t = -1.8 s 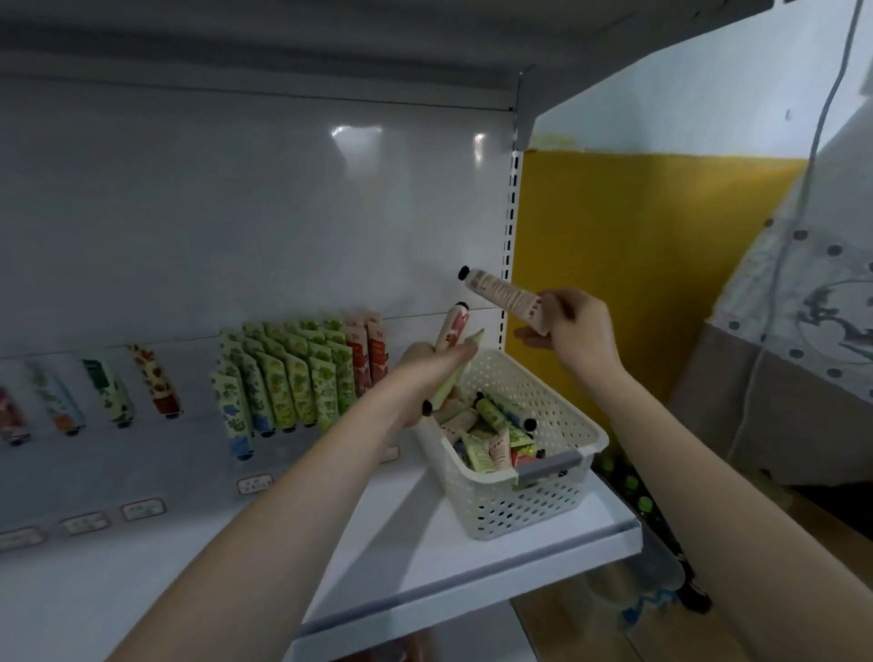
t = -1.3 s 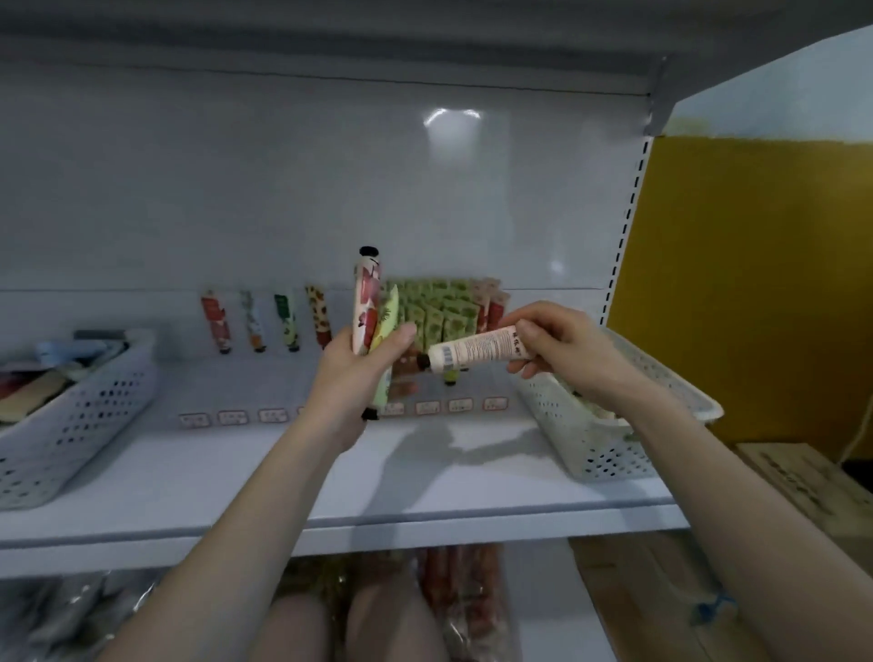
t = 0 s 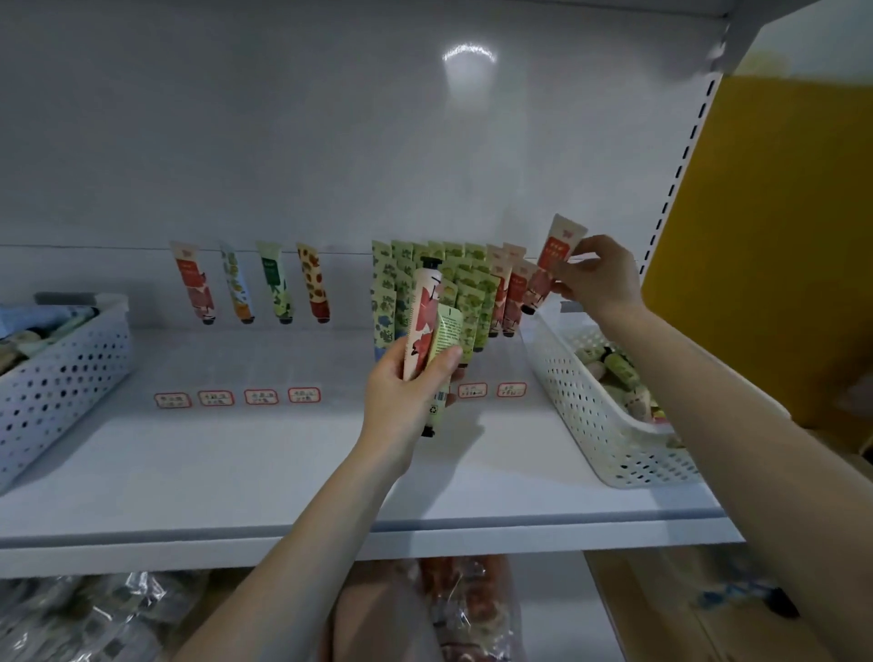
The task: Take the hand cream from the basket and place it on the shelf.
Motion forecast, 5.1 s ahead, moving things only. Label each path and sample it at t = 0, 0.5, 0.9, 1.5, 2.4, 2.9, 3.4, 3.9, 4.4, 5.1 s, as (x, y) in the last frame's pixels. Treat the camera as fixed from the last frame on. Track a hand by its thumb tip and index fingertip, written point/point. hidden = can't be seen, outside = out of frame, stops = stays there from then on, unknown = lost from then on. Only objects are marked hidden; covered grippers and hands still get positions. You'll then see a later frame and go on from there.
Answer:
pink hand cream tube: (551, 263) (505, 307) (503, 309) stops
yellow-green hand cream tube: (442, 366) (438, 366) (443, 368) (454, 352) (491, 330) (450, 316) (421, 327) stops
pink hand cream tube: (423, 319) (416, 323) (423, 327) (416, 311) (423, 328) (340, 345) (329, 347) (338, 351) (362, 366) (450, 369)
left hand: (460, 347)/(452, 334) (450, 349)/(445, 338) (447, 358)/(449, 341) (450, 339)/(457, 330) (445, 345)/(460, 345) (360, 357)/(368, 373) (324, 364)/(353, 366) (333, 367)/(361, 366) (354, 359)/(406, 376) (405, 340)/(409, 339)
right hand: (547, 259)/(564, 254) (504, 300)/(506, 291) (510, 298)/(509, 308) (493, 281)/(494, 285) (504, 303)/(504, 309) (463, 299)/(477, 318) (433, 310)/(442, 324) (431, 311)/(438, 324) (433, 267)/(436, 269) (479, 380)/(472, 356)

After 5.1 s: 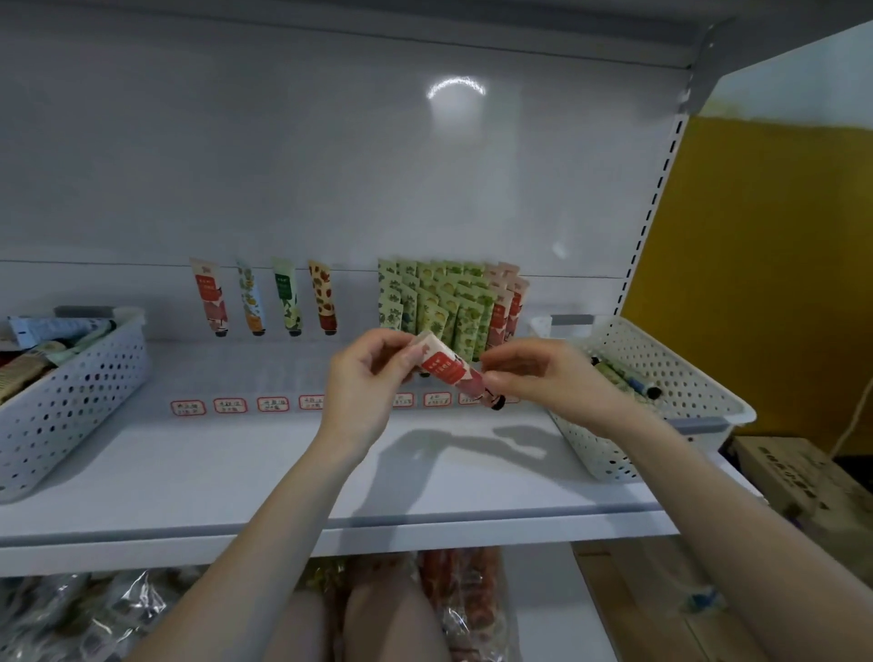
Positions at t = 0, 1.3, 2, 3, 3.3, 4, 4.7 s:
pink hand cream tube: (456, 371) (516, 315) (515, 319) stops
left hand: (416, 346)/(420, 344) (466, 438)/(453, 447) (468, 438)/(456, 441) (467, 437)/(455, 444) (468, 437)/(455, 444) (466, 436)/(453, 450) (616, 359)/(592, 370)
right hand: (482, 381)/(475, 360) (516, 321)/(525, 333) (522, 309)/(527, 311) (520, 310)/(521, 327) (523, 311)/(526, 318) (521, 309)/(534, 308) (657, 372)/(665, 381)

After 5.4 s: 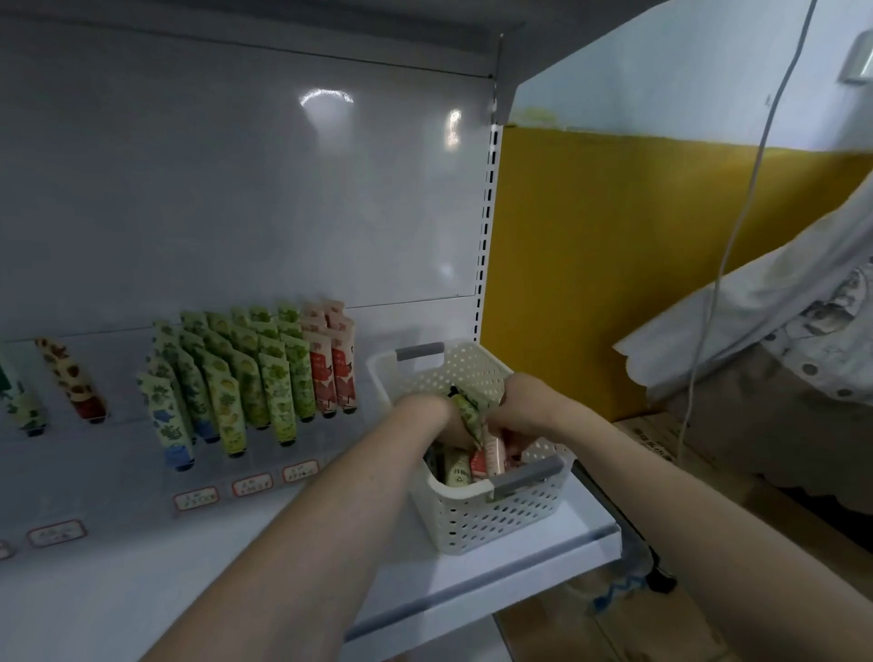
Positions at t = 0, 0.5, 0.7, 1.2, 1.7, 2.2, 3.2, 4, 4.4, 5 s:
pink hand cream tube: (495, 453) (501, 436) (503, 422) (478, 357) (170, 453) (98, 511) (307, 385) (290, 403) (275, 437) (275, 437)
green hand cream tube: hidden (450, 465) (449, 456) (379, 392) (104, 623) outside (181, 574) (189, 552) (145, 552) (170, 485)
pink hand cream tube: hidden hidden hidden (392, 297) (98, 465) (26, 516) (153, 457) (140, 462) (82, 456) (35, 413)
left hand: (474, 439)/(458, 429) (472, 441)/(460, 437) (461, 425)/(446, 423) (423, 337)/(407, 326) (176, 516)/(143, 463) (96, 587)/(116, 505) (193, 509)/(193, 467) (196, 493)/(189, 466) (152, 479)/(141, 469) (135, 414)/(138, 404)
right hand: (491, 420)/(494, 420) (499, 404)/(513, 418) (512, 399)/(520, 403) (495, 316)/(508, 310) (246, 379)/(252, 391) (164, 414)/(184, 427) (341, 348)/(357, 367) (342, 365)/(342, 386) (338, 349)/(367, 337) (199, 530)/(201, 503)

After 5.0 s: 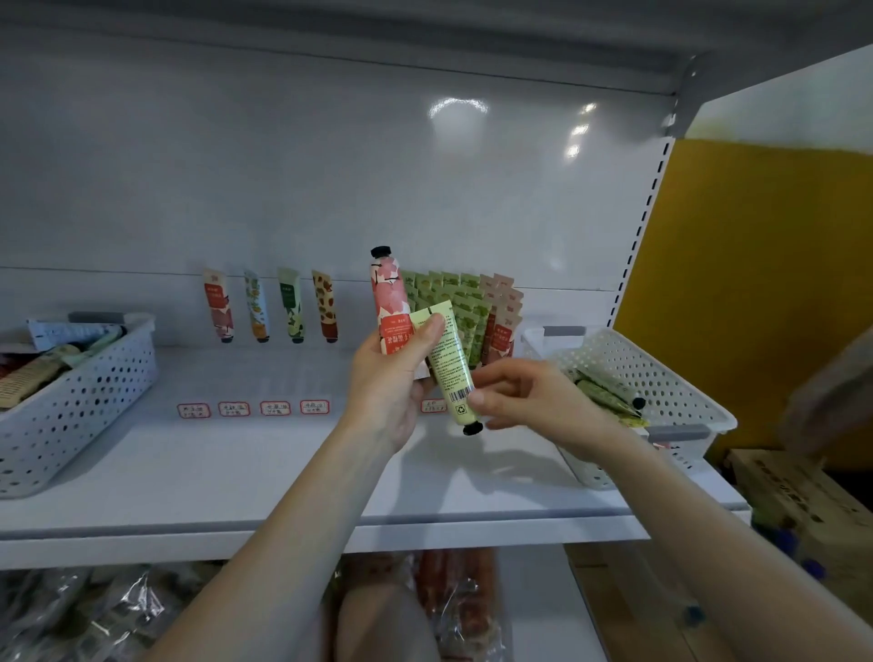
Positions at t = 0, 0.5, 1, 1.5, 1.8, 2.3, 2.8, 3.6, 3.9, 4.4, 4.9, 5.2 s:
green hand cream tube: (449, 367) (451, 380) (458, 390) (476, 338) (472, 339) (467, 348) (468, 346) (476, 344) stops
pink hand cream tube: (391, 307) (377, 301) (357, 361) (341, 370) (350, 370) (357, 373) (365, 368) (372, 362) (387, 359) (449, 382) (486, 365) (570, 311)
left hand: (441, 318)/(439, 313) (433, 333)/(415, 321) (388, 382)/(380, 381) (367, 387)/(359, 398) (374, 387)/(366, 398) (381, 386)/(373, 399) (385, 381)/(381, 396) (393, 378)/(387, 394) (383, 361)/(403, 385) (438, 395)/(443, 390) (482, 355)/(487, 344) (469, 415)/(470, 403)
right hand: (466, 397)/(462, 383) (472, 398)/(442, 408) (463, 400)/(465, 394) (492, 339)/(499, 336) (488, 340)/(495, 336) (485, 328)/(488, 338) (484, 327)/(486, 334) (495, 330)/(490, 336) (495, 324)/(500, 318) (471, 349)/(469, 348) (487, 390)/(485, 374) (552, 323)/(567, 310)

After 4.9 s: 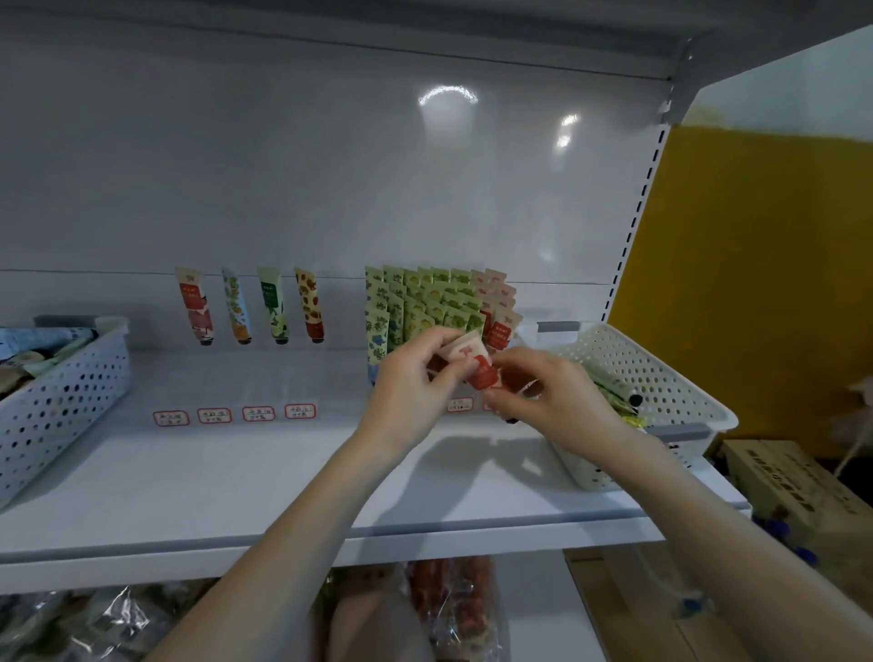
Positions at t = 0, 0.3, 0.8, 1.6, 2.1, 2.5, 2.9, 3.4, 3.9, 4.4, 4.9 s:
pink hand cream tube: (477, 367) (565, 308) (530, 307) (508, 338) (507, 339) (507, 338) (506, 339) (505, 338) (504, 340) stops
left hand: (474, 357)/(478, 345) (461, 417)/(462, 404) (450, 442)/(442, 455) stops
right hand: (479, 393)/(476, 376) (546, 320)/(562, 306) (522, 310)/(537, 298) (512, 324)/(517, 317) (518, 317)/(519, 317) (520, 318)/(519, 318) (521, 319)/(524, 326) (524, 319)/(522, 329) (522, 321)/(519, 328) (521, 328)/(523, 339) (518, 319)/(513, 335)

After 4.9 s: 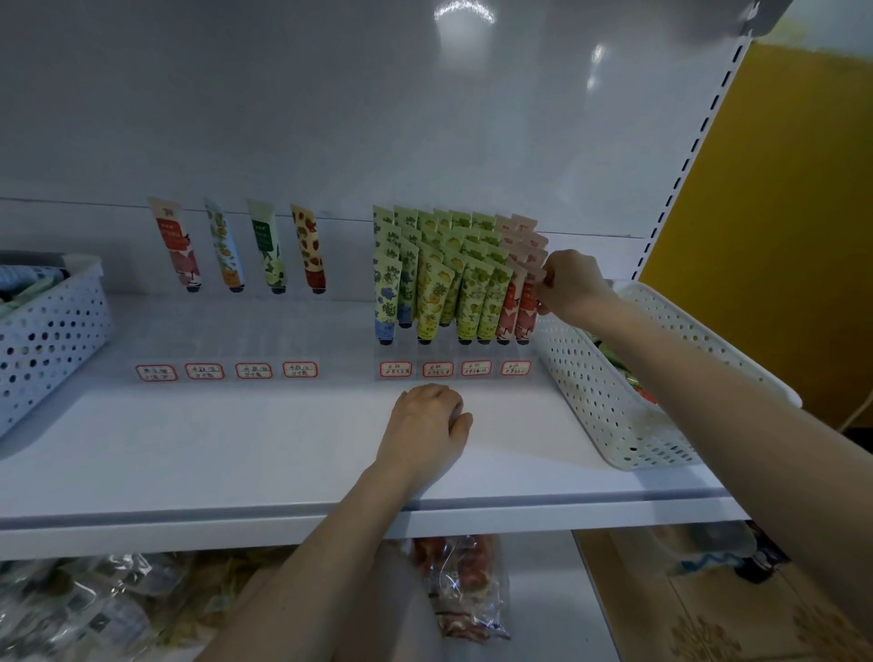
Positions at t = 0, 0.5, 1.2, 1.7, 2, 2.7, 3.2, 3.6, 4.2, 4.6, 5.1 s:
green and blue hand cream tube: hidden hidden hidden (643, 352) (643, 352) (643, 352) (635, 327) (662, 294) (695, 285) (707, 286) (698, 240)
bunch of green hand cream tubes: hidden hidden hidden hidden hidden hidden hidden hidden (624, 399) (652, 375) (594, 274)
left hand: (466, 407)/(454, 418) (466, 407)/(455, 413) (466, 407)/(457, 412) (490, 390)/(479, 396) (613, 341)/(602, 326) (643, 396)/(611, 374) (648, 406)/(634, 399) (655, 408)/(637, 405) (690, 404)/(648, 392) (676, 385)/(656, 369) (646, 266)/(622, 243)
right hand: (550, 275)/(542, 293) (552, 284)/(544, 299) (534, 269)/(539, 278) (580, 259)/(579, 265) (696, 297)/(700, 312) (642, 337)/(660, 339) (646, 330)/(644, 320) (663, 292)/(665, 276) (695, 287)/(700, 273) (703, 285)/(711, 270) (705, 245)/(693, 234)

